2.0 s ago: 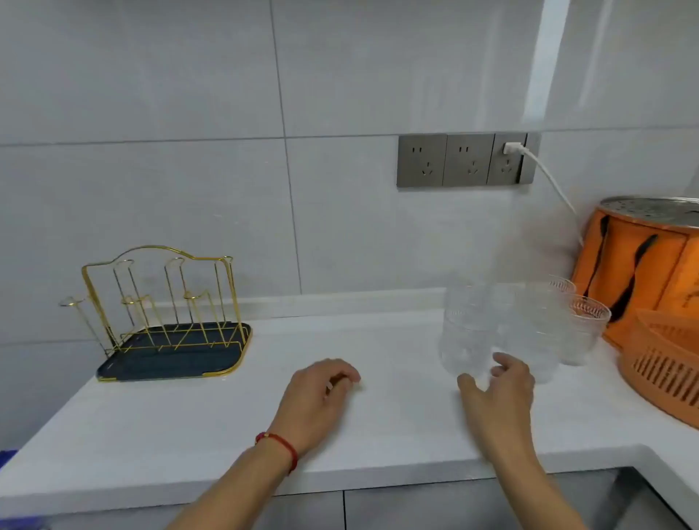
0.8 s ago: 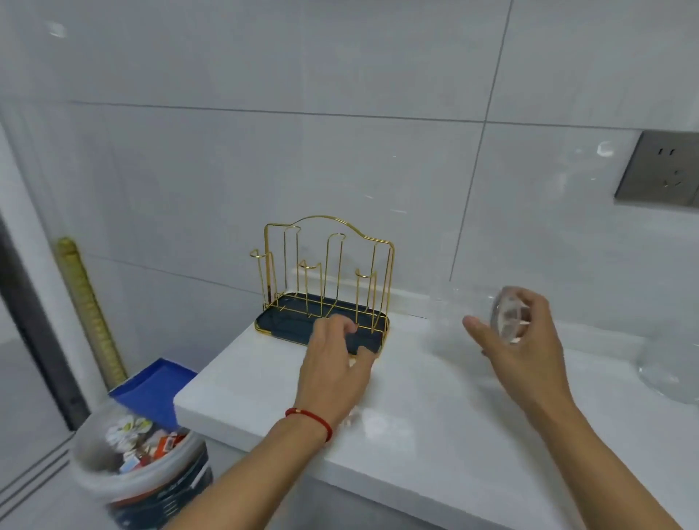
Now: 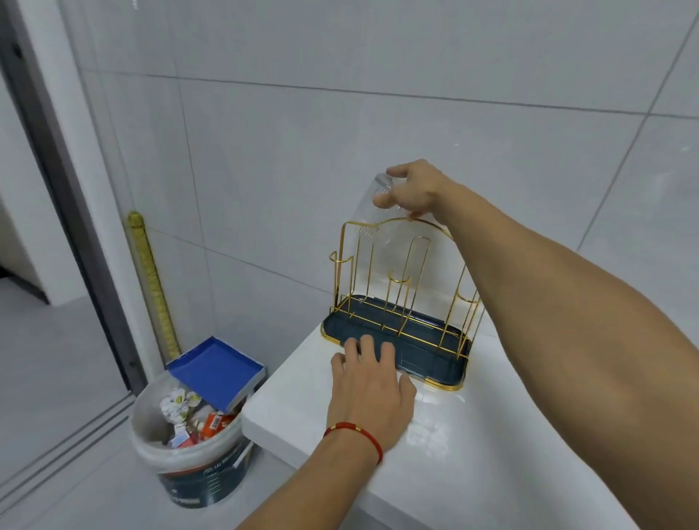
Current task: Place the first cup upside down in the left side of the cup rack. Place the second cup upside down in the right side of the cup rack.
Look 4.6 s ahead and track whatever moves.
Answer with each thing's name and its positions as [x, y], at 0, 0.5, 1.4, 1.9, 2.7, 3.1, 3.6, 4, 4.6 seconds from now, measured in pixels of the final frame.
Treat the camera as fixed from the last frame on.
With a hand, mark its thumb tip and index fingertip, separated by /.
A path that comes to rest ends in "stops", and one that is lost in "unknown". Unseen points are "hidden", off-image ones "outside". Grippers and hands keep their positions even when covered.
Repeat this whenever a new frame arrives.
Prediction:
clear ribbed glass cup: [375, 204] [367, 248] stops
clear ribbed glass cup: outside outside outside outside outside [654, 469] [594, 281] [458, 198] [423, 257]
left hand: [402, 370]/[385, 352] [399, 376]/[382, 353] [418, 382]/[413, 363] outside outside outside/[642, 405] [444, 398]/[429, 357] [440, 401]/[434, 364] [443, 403]/[432, 364]
right hand: [374, 198]/[391, 169] [372, 247]/[362, 225] [612, 352]/[589, 348] outside outside outside [625, 268]/[643, 245] [461, 180]/[486, 156] [424, 259]/[410, 232]

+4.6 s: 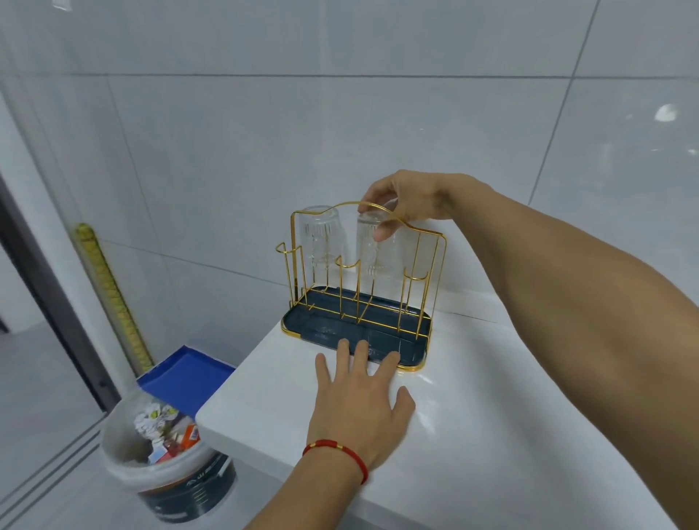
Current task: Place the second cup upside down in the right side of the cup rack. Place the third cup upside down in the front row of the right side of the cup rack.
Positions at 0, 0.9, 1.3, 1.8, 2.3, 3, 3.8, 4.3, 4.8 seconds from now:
clear ribbed glass cup: [378, 240] [375, 255] stops
clear ribbed glass cup: outside outside outside outside outside [537, 358] [434, 226] [418, 254] [421, 260]
left hand: [405, 383]/[394, 346] [484, 421]/[470, 379] outside outside outside [451, 361]/[428, 354] [420, 389]/[395, 344] [421, 389]/[395, 344] [419, 387]/[388, 338]
right hand: [376, 241]/[362, 216] [588, 363]/[564, 347] outside outside outside [581, 346]/[576, 325] [425, 209]/[442, 182] [421, 256]/[417, 225] [518, 335]/[513, 309]

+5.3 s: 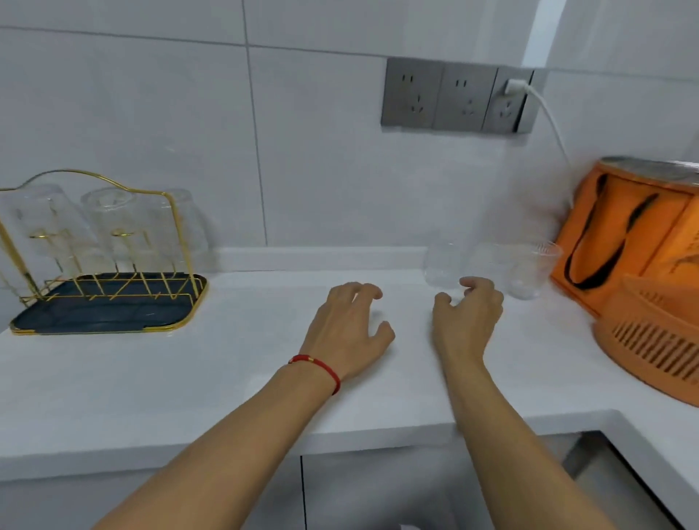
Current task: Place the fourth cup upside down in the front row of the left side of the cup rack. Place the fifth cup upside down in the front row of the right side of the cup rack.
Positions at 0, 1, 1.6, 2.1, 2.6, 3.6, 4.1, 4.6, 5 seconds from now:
clear ribbed glass cup: [484, 273] [350, 302] [202, 271] [22, 159] outside [7, 262] stops
clear ribbed glass cup: [444, 262] [444, 262] [444, 262] [444, 262] [444, 262] [444, 262] [444, 262] [440, 258] [325, 301]
left hand: [384, 320]/[378, 291] [371, 305]/[321, 271] [121, 310]/[133, 304] [128, 345]/[123, 314] [125, 346]/[123, 314] [170, 340]/[177, 312] [379, 329]/[374, 296] [379, 324]/[365, 285] [329, 291]/[293, 254]
right hand: [448, 300]/[466, 285] [349, 332]/[369, 267] [184, 269]/[216, 233] outside outside [296, 269]/[294, 251] [438, 276]/[487, 268] [423, 262]/[456, 251] [310, 342]/[325, 279]

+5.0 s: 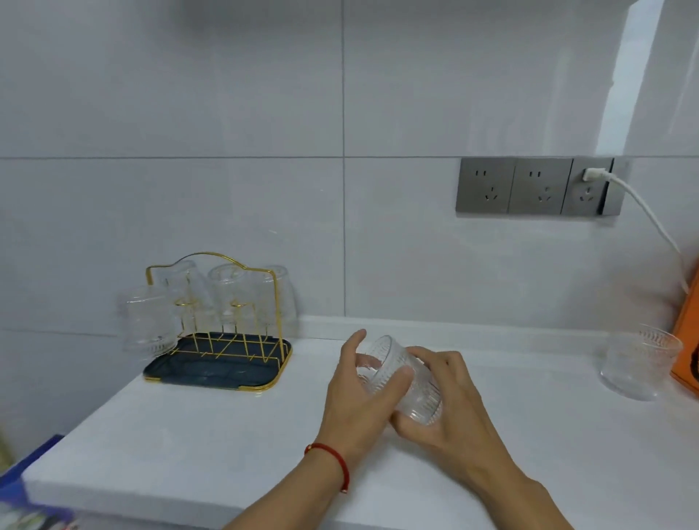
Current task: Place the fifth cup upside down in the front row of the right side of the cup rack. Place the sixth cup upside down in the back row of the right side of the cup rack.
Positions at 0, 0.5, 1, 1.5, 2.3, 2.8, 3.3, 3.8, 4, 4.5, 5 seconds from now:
clear ribbed glass cup: [401, 379] [274, 346] [174, 273] [194, 317] [194, 328] stops
clear ribbed glass cup: [639, 362] [639, 362] [639, 362] [639, 362] [639, 362] [639, 362] [624, 353] [427, 372] [370, 375] [306, 308] [260, 305]
left hand: [407, 370]/[371, 329] [228, 376]/[235, 365] [224, 411]/[224, 376] [223, 410]/[225, 378] [323, 405]/[329, 371] [469, 428]/[457, 378] [471, 428]/[461, 378] [438, 376]/[401, 344] [363, 385]/[345, 373] [255, 413]/[244, 373] [255, 420]/[252, 379]
right hand: [386, 421]/[401, 357] [274, 333]/[300, 285] [141, 259]/[179, 217] [158, 299]/[195, 284] [351, 361]/[333, 353] [603, 384]/[654, 387] [587, 358]/[648, 377] [407, 400]/[434, 363] [348, 406]/[368, 354] [272, 310]/[296, 268] [217, 306]/[230, 263]

